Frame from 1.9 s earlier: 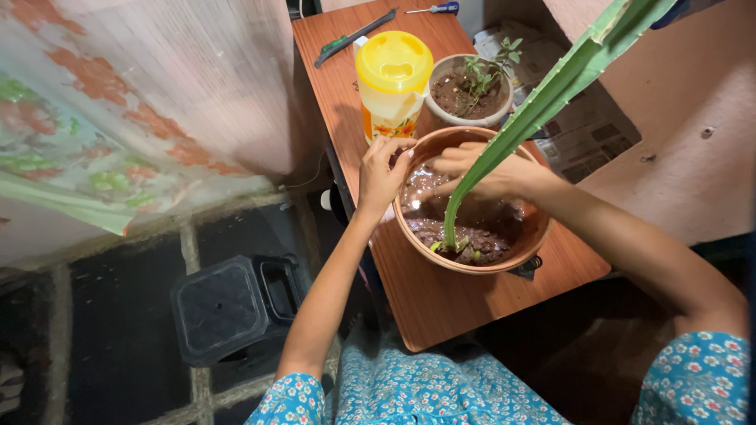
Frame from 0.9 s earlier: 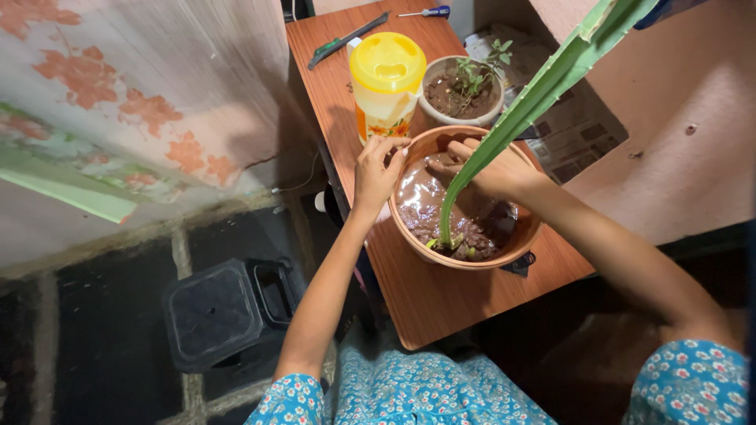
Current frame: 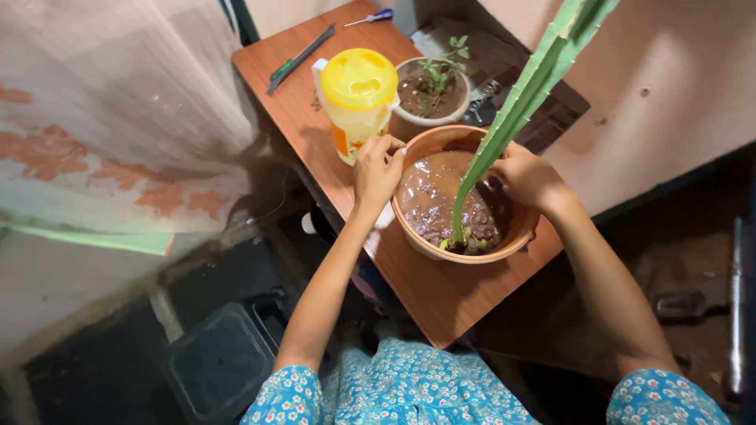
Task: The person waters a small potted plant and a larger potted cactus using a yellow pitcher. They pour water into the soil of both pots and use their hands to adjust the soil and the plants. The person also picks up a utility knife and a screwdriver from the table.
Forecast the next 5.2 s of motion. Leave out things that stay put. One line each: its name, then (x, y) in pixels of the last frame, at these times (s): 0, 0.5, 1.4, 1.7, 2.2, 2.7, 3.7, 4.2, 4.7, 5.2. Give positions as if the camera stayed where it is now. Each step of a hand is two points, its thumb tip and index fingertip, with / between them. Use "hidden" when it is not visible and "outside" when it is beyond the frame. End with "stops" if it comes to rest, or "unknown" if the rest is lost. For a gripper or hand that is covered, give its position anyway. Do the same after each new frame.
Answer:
pitcher with yellow lid: (358, 104) (358, 104) (358, 104) (366, 124) (385, 142) (358, 62) (350, 16) stops
small grey pot with leafy plant: (429, 92) (429, 92) (429, 92) (429, 92) (429, 92) (429, 92) (422, 92) (405, 109) (410, 120) (413, 130)
left hand: (402, 150)/(401, 147) (410, 141)/(412, 137) (401, 135)/(403, 129) (320, 90)/(323, 73) (343, 75)/(335, 90) outside/(315, 8) (402, 69)/(417, 48) (419, 81)/(436, 76) (419, 79)/(434, 74) (425, 85)/(438, 85)
right hand: (497, 177)/(474, 164) (475, 187)/(456, 167) (492, 184)/(505, 157) (414, 166)/(424, 136) (408, 119)/(424, 100) (385, 117)/(396, 106) (380, 109)/(392, 103) (372, 116)/(373, 94) (374, 100)/(371, 90) (377, 109)/(376, 93)

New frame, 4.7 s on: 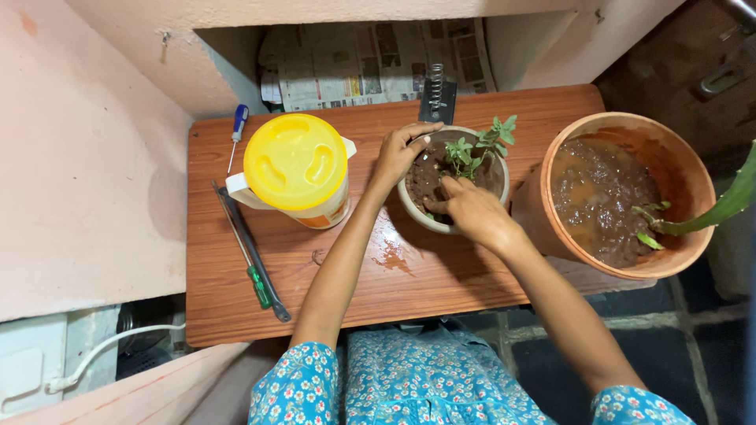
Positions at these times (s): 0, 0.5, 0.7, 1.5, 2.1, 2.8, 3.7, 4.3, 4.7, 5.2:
left hand: (427, 142)/(439, 125) (424, 138)/(434, 125) (423, 141)/(432, 128) (410, 147)/(418, 132) (413, 144)/(421, 129) (408, 145)/(416, 129) (406, 144)/(413, 129) (407, 142)/(414, 128) (409, 141)/(418, 126) (410, 175)/(398, 158)
right hand: (450, 209)/(425, 202) (447, 209)/(421, 198) (444, 202)/(416, 185) (436, 186)/(412, 171) (440, 180)/(418, 150) (445, 179)/(455, 142) (438, 184)/(433, 148) (435, 179)/(418, 149) (438, 210)/(416, 192) (461, 215)/(425, 205)

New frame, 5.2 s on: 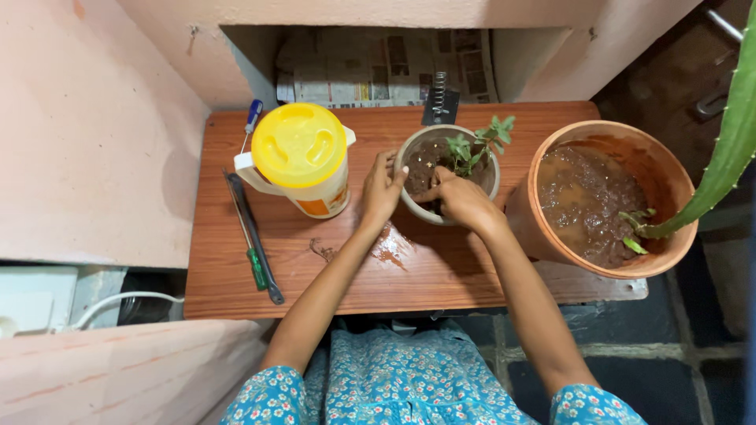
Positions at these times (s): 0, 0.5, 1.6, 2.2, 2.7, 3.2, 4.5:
pitcher with yellow lid: (304, 159) (304, 159) (304, 159) (304, 159) (302, 153) (345, 140) (351, 137)
small grey pot with leafy plant: (446, 174) (438, 168) (429, 167) stops
left hand: (404, 169)/(393, 152) (400, 139)/(409, 121) (389, 142)/(393, 121) (220, 139)/(231, 135) (251, 141)/(252, 166) (328, 105)/(314, 124) (352, 97)/(334, 107)
right hand: (448, 208)/(414, 197) (458, 193)/(430, 173) (449, 185)/(425, 181) (435, 164)/(422, 157) (432, 148)/(425, 151) (422, 152)/(419, 149) (405, 154)/(400, 156)

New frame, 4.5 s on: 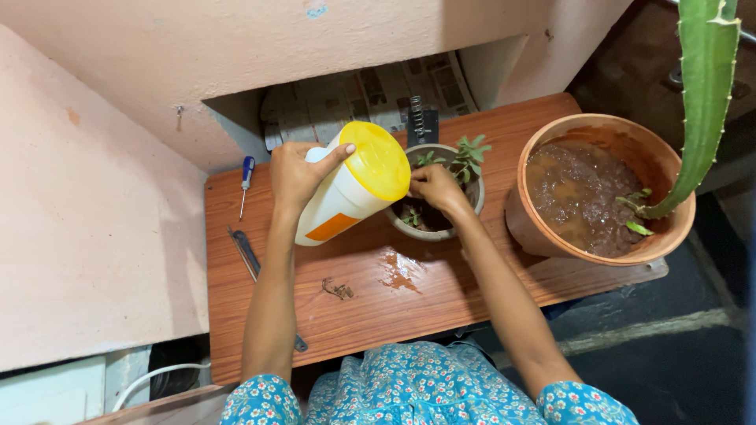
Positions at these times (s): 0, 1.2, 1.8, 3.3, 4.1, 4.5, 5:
pitcher with yellow lid: (356, 182) (334, 196) (327, 194) stops
left hand: (351, 147)/(334, 158) (299, 177)/(287, 205) (264, 188)/(265, 191) (404, 241)/(400, 218) (402, 236)/(404, 220) (406, 244)/(408, 226) (402, 237)/(400, 223)
right hand: (407, 184)/(403, 186) (421, 206)/(412, 204) (442, 219)/(410, 205) (431, 211)/(409, 182) (434, 209)/(411, 183) (454, 207)/(428, 189) (471, 208)/(457, 192)

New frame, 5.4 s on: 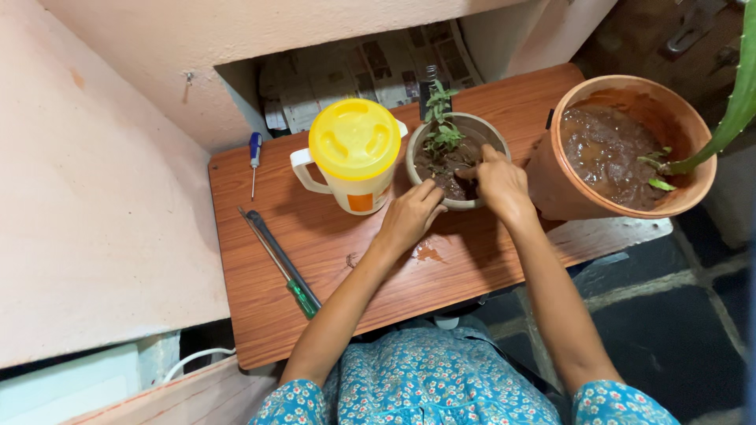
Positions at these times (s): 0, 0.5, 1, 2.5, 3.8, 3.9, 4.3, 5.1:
pitcher with yellow lid: (356, 155) (356, 155) (356, 155) (354, 156) (403, 100) (404, 101) (409, 90) (416, 82)
left hand: (445, 209)/(439, 197) (443, 210)/(438, 196) (445, 210)/(439, 195) (300, 137)/(309, 160) (391, 29)/(353, 81) (393, 30)/(353, 82) (403, 13)/(361, 67) (412, 2)/(369, 59)
right hand: (484, 181)/(461, 171) (475, 176)/(475, 179) (470, 181)/(477, 175) (470, 92)/(469, 78) (458, 124)/(452, 123) (456, 123)/(450, 123) (462, 109)/(451, 108) (464, 100)/(455, 110)

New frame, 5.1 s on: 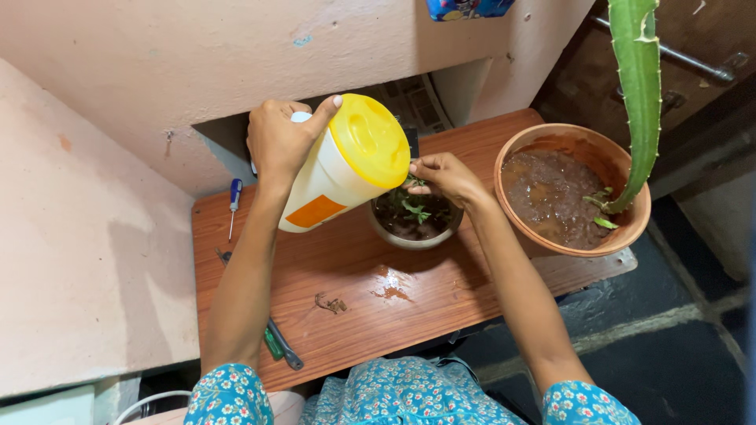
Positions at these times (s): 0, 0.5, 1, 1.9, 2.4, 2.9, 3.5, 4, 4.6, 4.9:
pitcher with yellow lid: (347, 161) (348, 162) (349, 162) (349, 161) (349, 165) (339, 179) (340, 196) (348, 197) stops
left hand: (338, 98)/(307, 143) (340, 100)/(308, 142) (342, 100)/(310, 141) (346, 102)/(315, 140) (345, 105)/(311, 144) (324, 124)/(300, 165) (324, 145)/(301, 180) (341, 148)/(320, 170) (343, 146)/(322, 165) (348, 144)/(326, 160)
right hand: (412, 166)/(406, 174) (414, 162)/(405, 166) (410, 166)/(401, 170) (402, 195)/(396, 176) (404, 184)/(399, 166) (424, 183)/(416, 163) (406, 214)/(411, 192) (407, 198)/(399, 198) (403, 194)/(396, 197) (401, 196)/(395, 192)

